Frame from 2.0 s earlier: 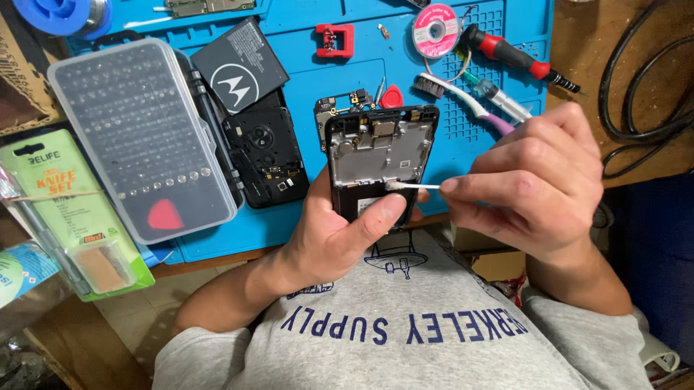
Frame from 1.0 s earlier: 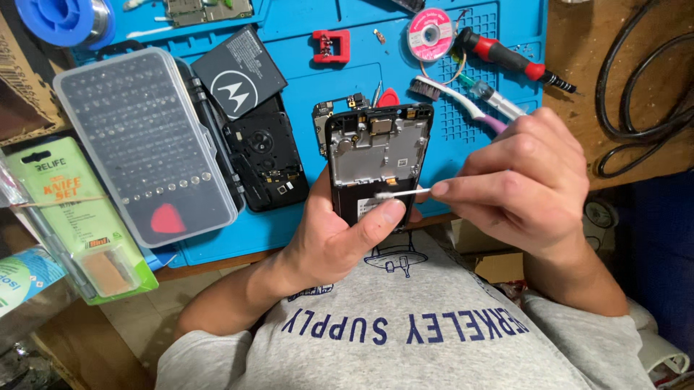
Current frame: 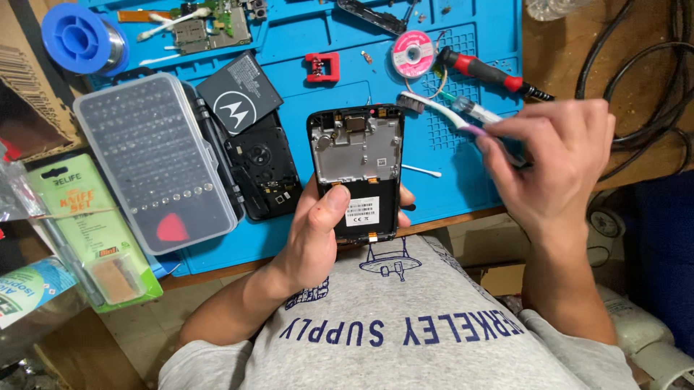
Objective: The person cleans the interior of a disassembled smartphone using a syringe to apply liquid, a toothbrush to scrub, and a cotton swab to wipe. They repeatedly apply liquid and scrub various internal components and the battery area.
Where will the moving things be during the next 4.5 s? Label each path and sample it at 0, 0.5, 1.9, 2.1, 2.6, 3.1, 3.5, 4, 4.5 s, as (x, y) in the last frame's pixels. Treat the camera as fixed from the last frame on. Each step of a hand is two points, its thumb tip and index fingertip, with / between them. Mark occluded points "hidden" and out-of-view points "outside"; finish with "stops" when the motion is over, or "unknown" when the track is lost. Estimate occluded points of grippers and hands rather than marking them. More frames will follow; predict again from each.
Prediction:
opened smartphone frame: (358, 175) (378, 184) (382, 197) (382, 197) (376, 193) (381, 192) (381, 192) (382, 191) (367, 183)
clear syringe with green needle hub: (485, 116) (503, 113) (489, 207) (477, 208) (468, 202) (463, 203) (462, 202) (462, 200) (508, 150)
left hand: (346, 194)/(393, 178) (365, 212)/(391, 166) (378, 229)/(399, 180) (361, 223)/(400, 182) (372, 218)/(386, 164) (377, 218)/(389, 183) (376, 215)/(391, 183) (376, 215)/(395, 175) (365, 209)/(394, 165)
right hand: (477, 135)/(497, 131) (499, 116)/(520, 113) (515, 213)/(543, 199) (503, 217)/(538, 197) (494, 211)/(524, 192) (489, 211)/(518, 192) (484, 209)/(513, 190) (480, 206)/(502, 200) (510, 171)/(549, 163)

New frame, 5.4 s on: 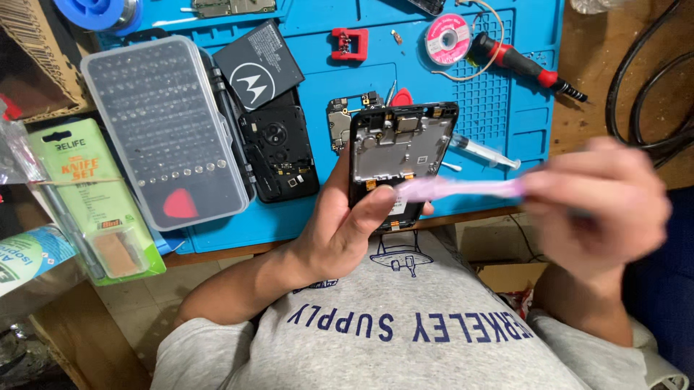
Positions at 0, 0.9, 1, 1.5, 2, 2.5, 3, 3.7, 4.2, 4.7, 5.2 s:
opened smartphone frame: (398, 170) (394, 165) (392, 164) (388, 169) (387, 170) (386, 169) (380, 161) (369, 163) (376, 169) (383, 178) (376, 171)
white cotton swab: (447, 165) (447, 165) (447, 165) (447, 165) (447, 165) (447, 165) (439, 162) (429, 159) (482, 170) (384, 192) (396, 190)
purple and white toothbrush: (504, 188) (490, 177) (472, 182) (469, 188) (464, 189) (457, 193) (522, 166) (462, 126) stops
left hand: (387, 196)/(395, 139) (399, 225)/(388, 156) (403, 228)/(386, 158) (399, 270)/(388, 150) (400, 277)/(382, 147) (399, 272)/(346, 130) (390, 260)/(334, 133) (332, 241)/(373, 144) (344, 201)/(384, 143) (336, 219)/(369, 133) (314, 235)/(377, 138)
right hand: (530, 194)/(524, 187) (512, 186)/(521, 175) (487, 190)/(501, 180) (482, 193)/(499, 194) (475, 191)/(494, 196) (467, 200)/(483, 200) (534, 174)/(542, 169) (430, 161)/(459, 155) (485, 187)/(495, 191) (409, 215)/(410, 179) (422, 196)/(429, 180)

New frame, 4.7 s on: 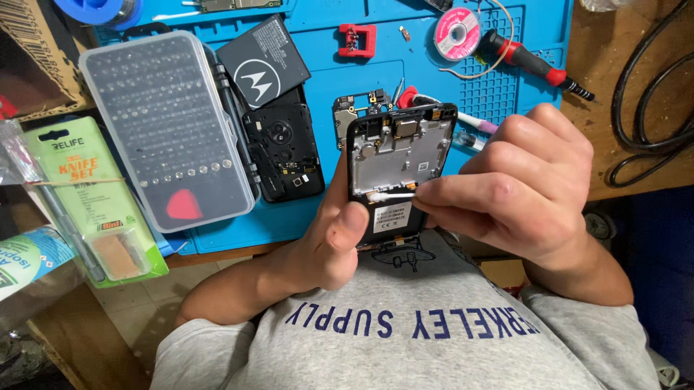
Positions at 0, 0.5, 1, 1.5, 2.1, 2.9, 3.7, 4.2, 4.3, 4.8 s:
opened smartphone frame: (397, 179) (391, 172) (389, 171) (393, 169) (396, 167) (393, 169) (399, 177) (373, 150) stops
white cotton swab: (403, 195) (416, 192) (395, 189) (396, 188) (403, 186) (402, 189) (465, 115) (503, 133) (501, 156) (465, 200)
left hand: (351, 222)/(381, 133) (330, 238)/(389, 138) (332, 233)/(390, 133) (335, 227)/(394, 133) (341, 226)/(387, 129) (346, 235)/(390, 135) (344, 232)/(408, 148) (294, 167)/(414, 144) (293, 163)/(413, 153) (295, 159)/(409, 139)
right hand: (425, 217)/(426, 181) (438, 198)/(446, 182) (416, 190)/(416, 180) (421, 189)/(414, 181) (426, 187)/(420, 178) (413, 187)/(430, 179) (474, 111)/(496, 119) (515, 149)/(513, 138) (510, 152)/(517, 161) (470, 204)/(488, 204)

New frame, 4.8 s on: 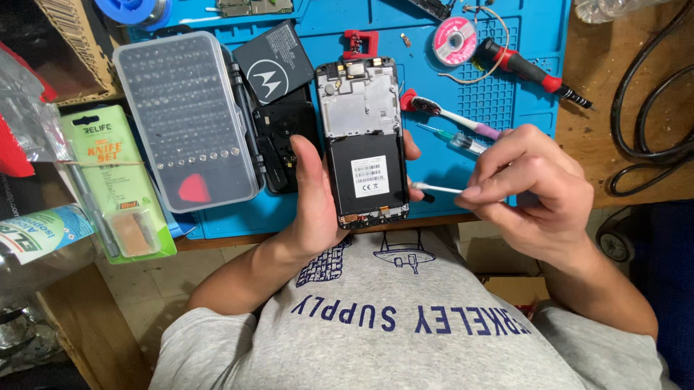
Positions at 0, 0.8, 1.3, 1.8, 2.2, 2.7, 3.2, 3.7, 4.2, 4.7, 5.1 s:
opened smartphone frame: (363, 145) (382, 155) (398, 183) (361, 187) (386, 199) (383, 180) (384, 86) (260, 105) (284, 104) stops
white cotton swab: (449, 190) (484, 177) (494, 138) (478, 121) (488, 160) (457, 175) (439, 117) (312, 122) (332, 116) (469, 118) (471, 146)
left hand: (295, 147)/(403, 135) (364, 163)/(408, 173) (405, 215)/(412, 173) (398, 203)/(406, 206) (409, 213)/(403, 189) (385, 202)/(372, 154) (309, 293)/(322, 276) (287, 261)/(299, 257) (284, 269)/(298, 253) (287, 248)/(306, 250) (373, 200)/(363, 175)
right hand: (459, 199)/(475, 199) (483, 181)/(515, 182) (514, 139)/(503, 130) (491, 146)/(502, 101) (483, 175)/(468, 158) (419, 190)/(436, 191) (413, 114)/(416, 124) (287, 127)/(314, 140) (310, 114)/(342, 115) (436, 89)/(455, 113) (458, 153)/(467, 144)

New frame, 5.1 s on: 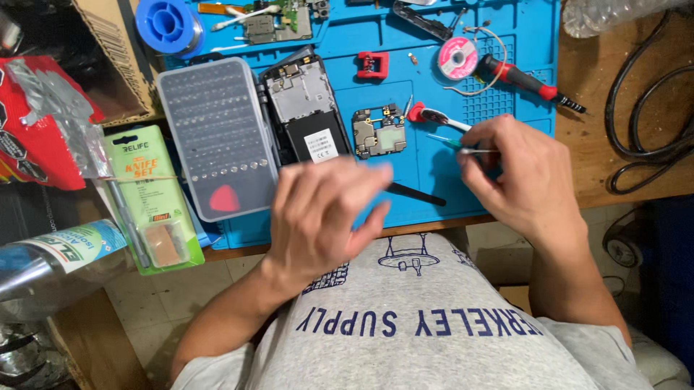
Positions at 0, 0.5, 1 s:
white cotton swab: (477, 151) (479, 161) (454, 175)
phone motherboard with metal shields: (380, 131) (380, 131) (414, 162)
left hand: (391, 202)/(382, 177) (398, 154)/(399, 81) (418, 170)/(421, 130)
right hand: (465, 158)/(474, 149) (475, 164)/(462, 167) (439, 171)/(446, 179)

